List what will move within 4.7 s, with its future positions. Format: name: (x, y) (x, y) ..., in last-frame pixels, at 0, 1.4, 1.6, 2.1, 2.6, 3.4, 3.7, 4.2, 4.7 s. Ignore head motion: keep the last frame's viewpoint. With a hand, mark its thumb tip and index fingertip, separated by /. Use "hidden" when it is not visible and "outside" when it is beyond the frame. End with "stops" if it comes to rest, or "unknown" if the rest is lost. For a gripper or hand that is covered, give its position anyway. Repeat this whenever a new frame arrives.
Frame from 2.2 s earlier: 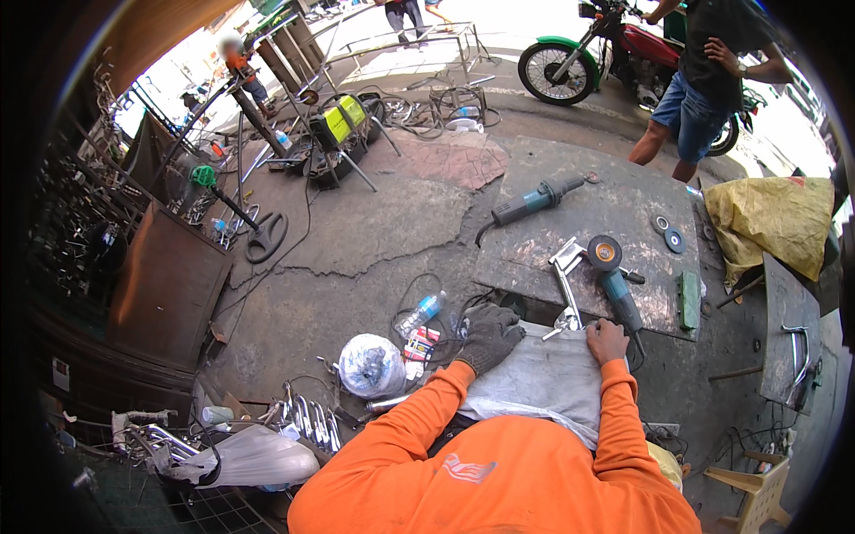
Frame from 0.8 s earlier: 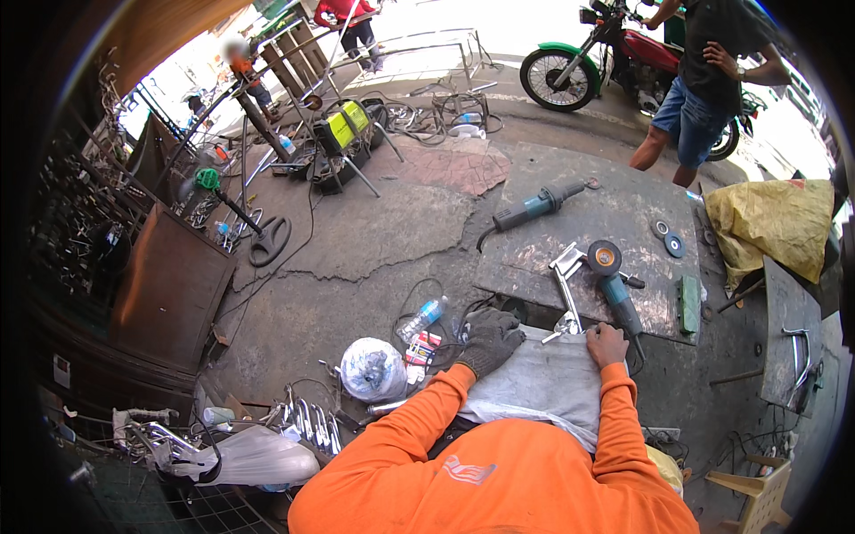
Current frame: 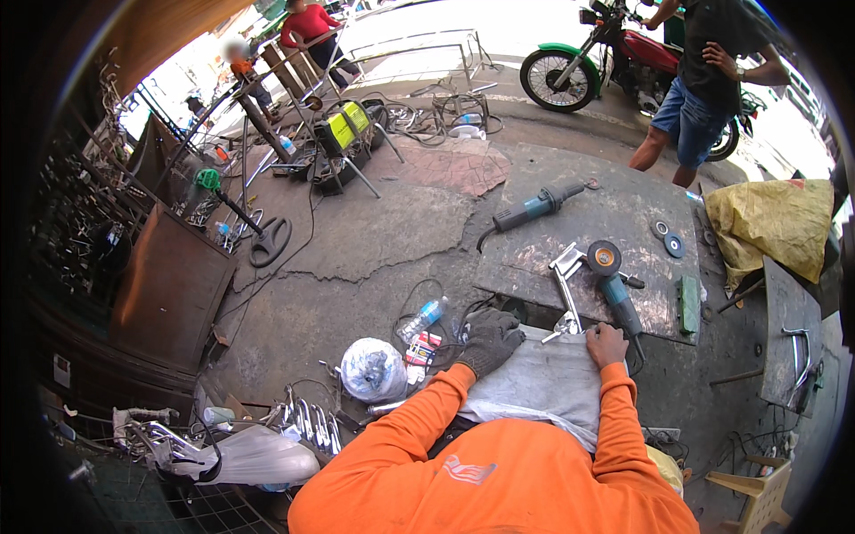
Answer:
left hand: (520, 336)/(514, 325) (520, 336)/(514, 323) (521, 335)/(515, 321) (521, 335)/(516, 322) (521, 335)/(515, 322) (521, 336)/(515, 323) (520, 336)/(514, 323) (515, 335)/(510, 324) (498, 323)/(495, 312)
right hand: (591, 331)/(595, 333) (590, 331)/(597, 333) (591, 332)/(597, 334) (592, 331)/(597, 335) (591, 331)/(599, 334) (591, 331)/(597, 334) (591, 332)/(597, 334) (584, 332)/(590, 336) (573, 328)/(581, 330)

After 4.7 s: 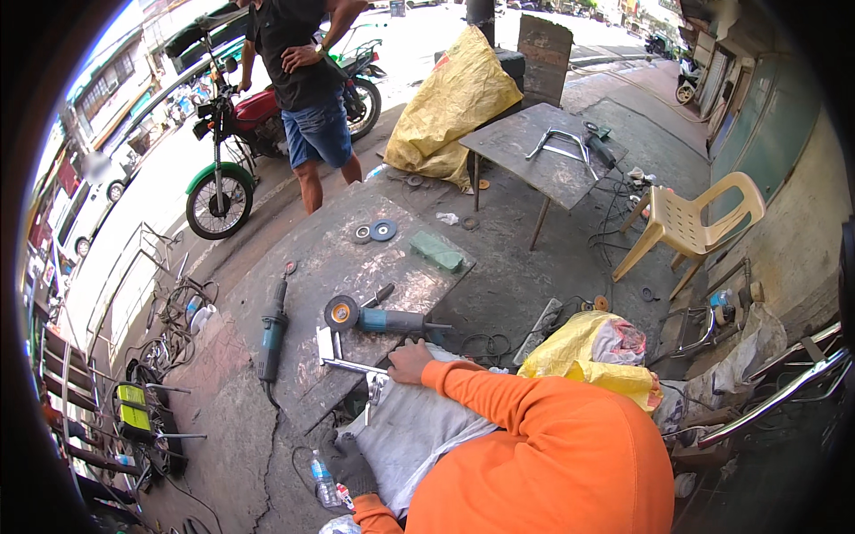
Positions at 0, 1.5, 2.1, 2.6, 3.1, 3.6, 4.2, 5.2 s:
left hand: (346, 436)/(336, 431) (361, 424)/(350, 421) stops
right hand: (390, 371)/(398, 363) (404, 352)/(411, 345) stops

